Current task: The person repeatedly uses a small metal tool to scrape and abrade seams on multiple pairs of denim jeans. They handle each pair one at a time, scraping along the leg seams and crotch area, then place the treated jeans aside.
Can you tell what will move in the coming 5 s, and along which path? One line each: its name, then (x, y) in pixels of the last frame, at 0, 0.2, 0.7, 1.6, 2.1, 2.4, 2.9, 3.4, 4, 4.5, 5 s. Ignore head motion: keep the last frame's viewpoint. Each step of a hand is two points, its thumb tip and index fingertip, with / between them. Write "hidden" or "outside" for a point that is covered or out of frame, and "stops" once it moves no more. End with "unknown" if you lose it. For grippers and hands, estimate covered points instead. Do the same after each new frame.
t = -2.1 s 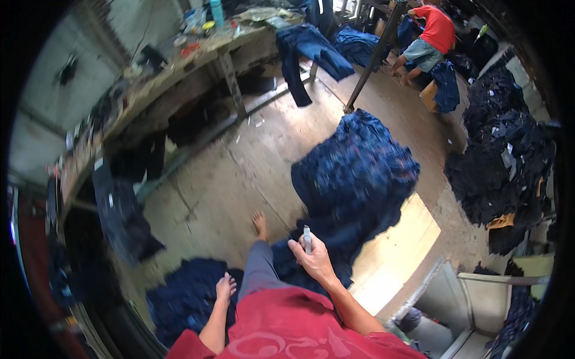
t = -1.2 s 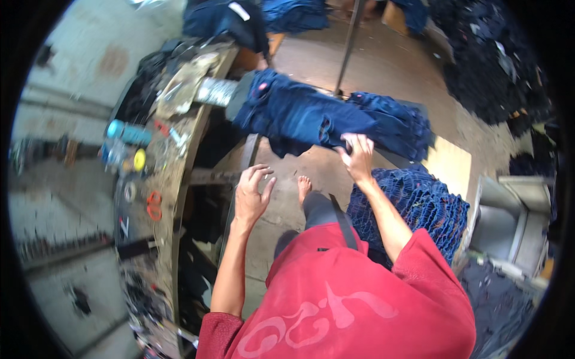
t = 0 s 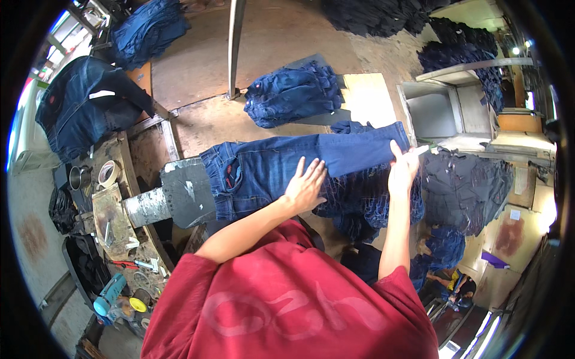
small metal cutter: (419, 151) (366, 145) (243, 160) (305, 183) (286, 168) (280, 163) (288, 190) (281, 164) (286, 177) (282, 171) (281, 167)
blue jeans with red patch: (301, 163) (275, 169) (275, 168) (270, 175) (253, 174) (252, 176) stops
left hand: (323, 201)/(325, 169) (321, 202)/(322, 171) (284, 208)/(285, 195) (292, 154)/(276, 127) (302, 146)/(279, 145) (299, 138)/(281, 143) stops
right hand: (391, 143)/(405, 142) (320, 150)/(334, 140) (239, 173)/(245, 159) (303, 188)/(306, 181) (286, 169)/(286, 161) (281, 165)/(281, 160) (287, 191)/(287, 182) (282, 164)/(281, 161) (286, 180)/(285, 172) (282, 172)/(282, 167) (282, 170)/(281, 166)

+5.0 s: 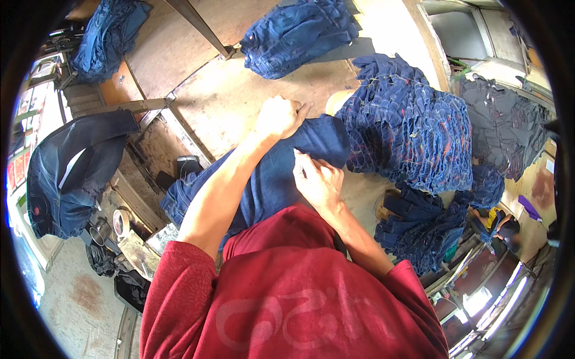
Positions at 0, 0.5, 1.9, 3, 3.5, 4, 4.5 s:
small metal cutter: (298, 157) (301, 160) (322, 182) (225, 191) (228, 188) (231, 190) (234, 185)
blue jeans with red patch: (268, 178) (268, 178) (262, 187) (241, 185) (242, 181) stops
left hand: (312, 105)/(294, 116) (311, 104)/(294, 116) (245, 180)/(228, 128) (224, 171)/(217, 163) (225, 169)/(221, 162) stops
right hand: (301, 161)/(298, 157) (303, 164)/(300, 159) (319, 185)/(319, 174) (227, 193)/(226, 192) (229, 191)/(231, 199) (232, 191)/(231, 193) (236, 189)/(235, 191)

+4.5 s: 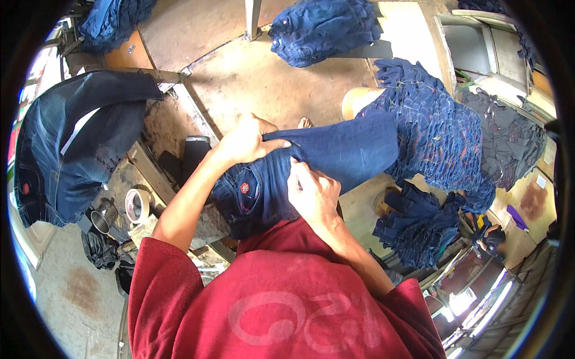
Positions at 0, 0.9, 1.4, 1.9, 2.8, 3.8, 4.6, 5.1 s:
small metal cutter: (295, 165) (298, 178) (300, 176) (303, 176) (294, 168) (363, 178) (358, 202) (350, 210)
blue jeans with red patch: (304, 160) (304, 163) (305, 163) (305, 163) (303, 161) (298, 173) (311, 170) (308, 171)
left hand: (286, 146)/(279, 140) (286, 142)/(279, 139) (286, 141)/(279, 138) (287, 141)/(278, 139) (287, 140)/(278, 141) (242, 200)/(203, 200) (282, 205)/(292, 192) (282, 213)/(291, 198)
right hand: (295, 170)/(296, 172) (298, 180)/(299, 180) (300, 177)/(300, 179) (302, 178)/(304, 181) (293, 169)/(295, 173) (360, 181)/(359, 172) (360, 204)/(356, 198) (348, 212)/(346, 205)

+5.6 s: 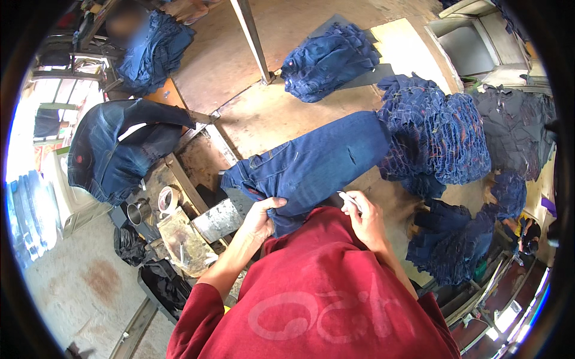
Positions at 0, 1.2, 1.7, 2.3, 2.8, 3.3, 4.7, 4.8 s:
small metal cutter: (349, 199) (309, 194) (301, 186) (307, 162) (360, 126) (373, 124) (361, 165) (361, 165)
blue jeans with red patch: (305, 167) (305, 164) (306, 160) (303, 160) (317, 160) (335, 152) (340, 146) (342, 145)
left hand: (282, 203)/(291, 194) (285, 206)/(289, 191) (284, 203)/(284, 189) (263, 192)/(264, 185) (302, 200)/(270, 196) (331, 173)/(331, 173) (344, 167)/(348, 167) (342, 169)/(348, 169)
right hand: (347, 201)/(345, 196) (312, 188)/(322, 193) (301, 182)/(312, 185) (308, 161)/(313, 162) (361, 123)/(357, 132) (368, 128)/(366, 135) (360, 162)/(361, 169) (360, 162)/(361, 169)

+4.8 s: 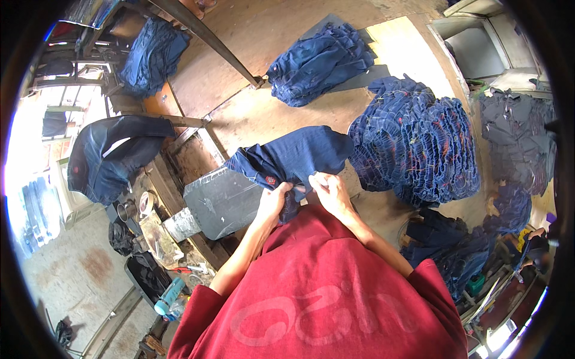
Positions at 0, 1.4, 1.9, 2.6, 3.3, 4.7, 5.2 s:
small metal cutter: (314, 180) (351, 170) (399, 88) (280, 202) (302, 201) (261, 181) (268, 198)
blue jeans with red patch: (292, 160) (286, 169) (324, 134) (273, 171) (261, 184) (259, 176) (260, 176)
left hand: (289, 185)/(296, 185) (257, 226)/(256, 212) (305, 177)/(307, 169) (249, 225)/(248, 201) (280, 147)/(263, 151) (270, 125)/(261, 137) (270, 126)/(263, 138)
right hand: (310, 177)/(315, 184) (340, 162)/(342, 176) (382, 85)/(387, 99) (279, 216)/(284, 208) (290, 205)/(297, 196) (264, 183)/(261, 179) (271, 198)/(265, 191)

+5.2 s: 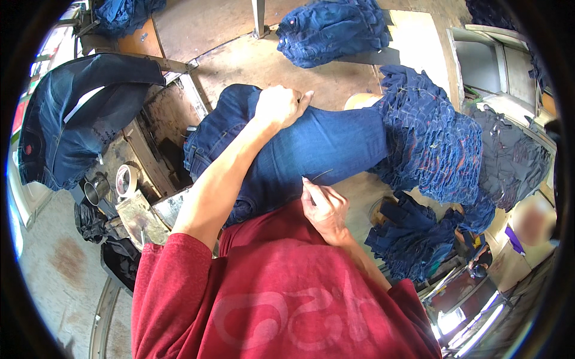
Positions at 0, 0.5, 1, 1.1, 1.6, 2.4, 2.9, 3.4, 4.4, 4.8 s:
small metal cutter: (306, 185) (306, 183) (308, 182) (306, 175) (304, 168) (308, 174) (330, 167) (327, 157) (326, 167) (325, 168)
left hand: (312, 95)/(295, 105) (312, 94)/(295, 104) (312, 94)/(295, 104) (311, 94)/(295, 104) (311, 94)/(294, 104) (310, 94)/(295, 105) (307, 107)/(290, 105) (280, 179)/(275, 175) (298, 182)/(302, 181) (296, 186)/(298, 188)
right hand: (307, 184)/(304, 176) (307, 183)/(304, 176) (307, 182)/(305, 175) (306, 176)/(303, 169) (305, 173)/(302, 167) (308, 172)/(305, 169) (320, 164)/(327, 157) (324, 156)/(330, 155) (322, 167)/(325, 164) (320, 169)/(324, 165)

